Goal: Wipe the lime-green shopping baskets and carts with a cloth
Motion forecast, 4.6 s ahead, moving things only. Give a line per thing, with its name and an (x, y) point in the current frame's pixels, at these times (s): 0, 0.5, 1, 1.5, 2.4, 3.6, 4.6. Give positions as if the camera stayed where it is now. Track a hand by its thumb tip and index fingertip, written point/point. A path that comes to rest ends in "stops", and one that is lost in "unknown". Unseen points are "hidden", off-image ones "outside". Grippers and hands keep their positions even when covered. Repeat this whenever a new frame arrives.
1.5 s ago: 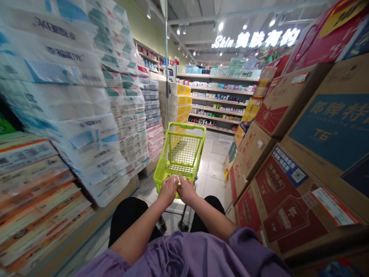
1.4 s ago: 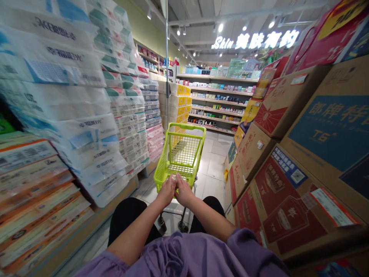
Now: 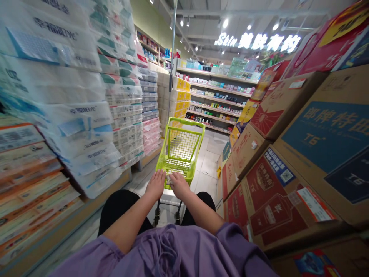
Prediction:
lime-green shopping cart: (180, 156) (179, 157) (178, 156) (176, 156) (178, 155) (170, 156) (174, 157)
small grey-white cloth: (170, 179) (174, 180) (183, 180) (177, 178) (183, 177) (163, 179) (159, 176)
left hand: (160, 182)/(165, 172) (161, 183)/(164, 172) (156, 180)/(160, 170) (164, 184)/(170, 174) (162, 182)/(170, 173) (147, 183)/(155, 173) (157, 178)/(158, 169)
right hand: (172, 184)/(169, 176) (176, 183)/(174, 175) (184, 183)/(181, 178) (178, 182)/(174, 177) (184, 181)/(179, 175) (168, 184)/(164, 178) (160, 178)/(158, 175)

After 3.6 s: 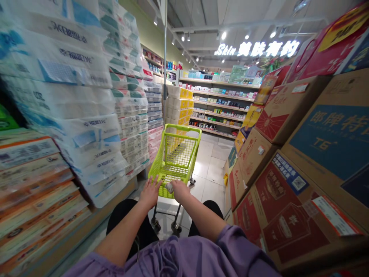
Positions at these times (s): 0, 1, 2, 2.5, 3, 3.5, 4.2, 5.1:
lime-green shopping cart: (176, 163) (180, 165) (186, 173) (180, 171) (175, 172) (173, 173) (170, 174) (177, 174)
small grey-white cloth: (170, 187) (165, 184) (195, 174) (190, 172) (201, 166) (199, 167) (179, 177) (190, 170)
left hand: (154, 191)/(161, 181) (163, 186)/(164, 177) (158, 185)/(162, 184) (158, 181)/(160, 175) (160, 184)/(166, 174) (169, 179)/(166, 171) (179, 179)/(178, 168) (190, 173)/(191, 168)
right hand: (174, 192)/(170, 185) (167, 186)/(164, 183) (199, 175)/(196, 170) (193, 175)/(191, 170) (208, 168)/(202, 164) (207, 168)/(204, 164) (179, 177)/(178, 172) (207, 170)/(208, 168)

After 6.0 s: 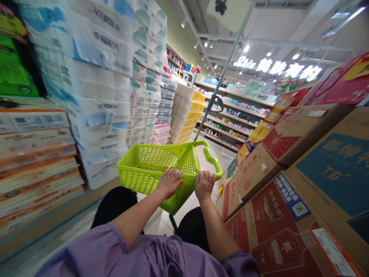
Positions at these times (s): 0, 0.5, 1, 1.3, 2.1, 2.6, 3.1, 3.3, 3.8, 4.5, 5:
small grey-white cloth: hidden hidden hidden (189, 174) (180, 173) (170, 173) (181, 175) (182, 175) (175, 176) (148, 170) (174, 176)
left hand: (181, 181)/(182, 173) (183, 180)/(181, 171) (165, 172)/(162, 171) (187, 180)/(190, 172) (171, 180)/(180, 172) (165, 177)/(172, 171) (178, 181)/(183, 178) (177, 181)/(183, 178) (168, 180)/(176, 177) (153, 178)/(160, 173) (170, 180)/(177, 176)

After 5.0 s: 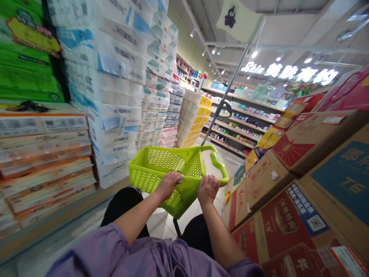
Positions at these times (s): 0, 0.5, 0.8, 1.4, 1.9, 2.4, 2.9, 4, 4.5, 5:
small grey-white cloth: (180, 178) (190, 180) (169, 176) (166, 174) (189, 178) (180, 177) (171, 176) hidden hidden (188, 174)
left hand: (177, 182)/(183, 179) (187, 183)/(191, 178) (167, 178)/(172, 175) (165, 175)/(167, 174) (186, 180)/(190, 176) (161, 172)/(161, 173) (171, 177)/(174, 176) (166, 173)/(168, 173) (164, 175)/(166, 174) (188, 173)/(189, 171)

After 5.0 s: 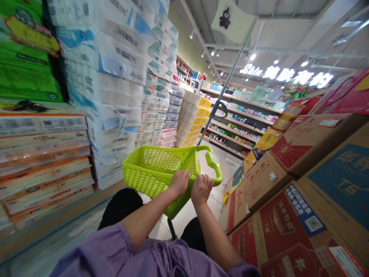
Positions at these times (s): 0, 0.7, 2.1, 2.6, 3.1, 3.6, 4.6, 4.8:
lime-green shopping cart: (170, 177) (174, 178) (182, 177) (181, 177) (182, 176) stops
small grey-white cloth: (187, 175) (195, 179) (211, 177) (183, 179) (174, 181) (172, 188) (162, 188) (163, 184)
left hand: (188, 174)/(189, 172) (161, 176)/(164, 176) (165, 183)/(173, 176) (153, 181)/(162, 170) (150, 185)/(161, 173) stops
right hand: (198, 179)/(197, 174) (202, 176)/(200, 173) (216, 179)/(212, 175) (188, 184)/(184, 176) (177, 189)/(174, 184) (176, 189)/(174, 182) (164, 188)/(163, 187) (166, 188)/(165, 186)

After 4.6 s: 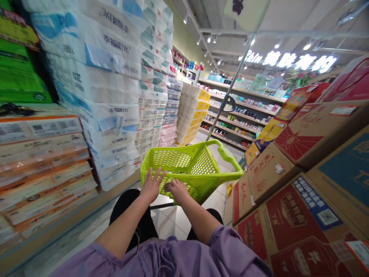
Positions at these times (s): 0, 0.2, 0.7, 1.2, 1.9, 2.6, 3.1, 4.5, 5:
lime-green shopping cart: (187, 172) (187, 171) (186, 172) (184, 171) (183, 172) (182, 169) (183, 169) (186, 164) (188, 164)
small grey-white cloth: (168, 187) (168, 183) (183, 192) (191, 183) (184, 184) (171, 179) (158, 177) (175, 181) (175, 172)
left hand: (155, 185)/(165, 172) (154, 185)/(165, 171) (153, 183)/(164, 170) (160, 180)/(166, 168) (171, 183)/(179, 172) (158, 181)/(164, 169) (148, 182)/(154, 168) (158, 179)/(166, 167) (166, 184)/(172, 174)
right hand: (170, 187)/(169, 186) (172, 187)/(170, 184) (186, 191)/(184, 189) (194, 186)/(192, 183) (190, 185)/(187, 182) (176, 182)/(174, 180) (163, 181)/(162, 179) (176, 181)/(174, 178) (179, 173)/(177, 168)

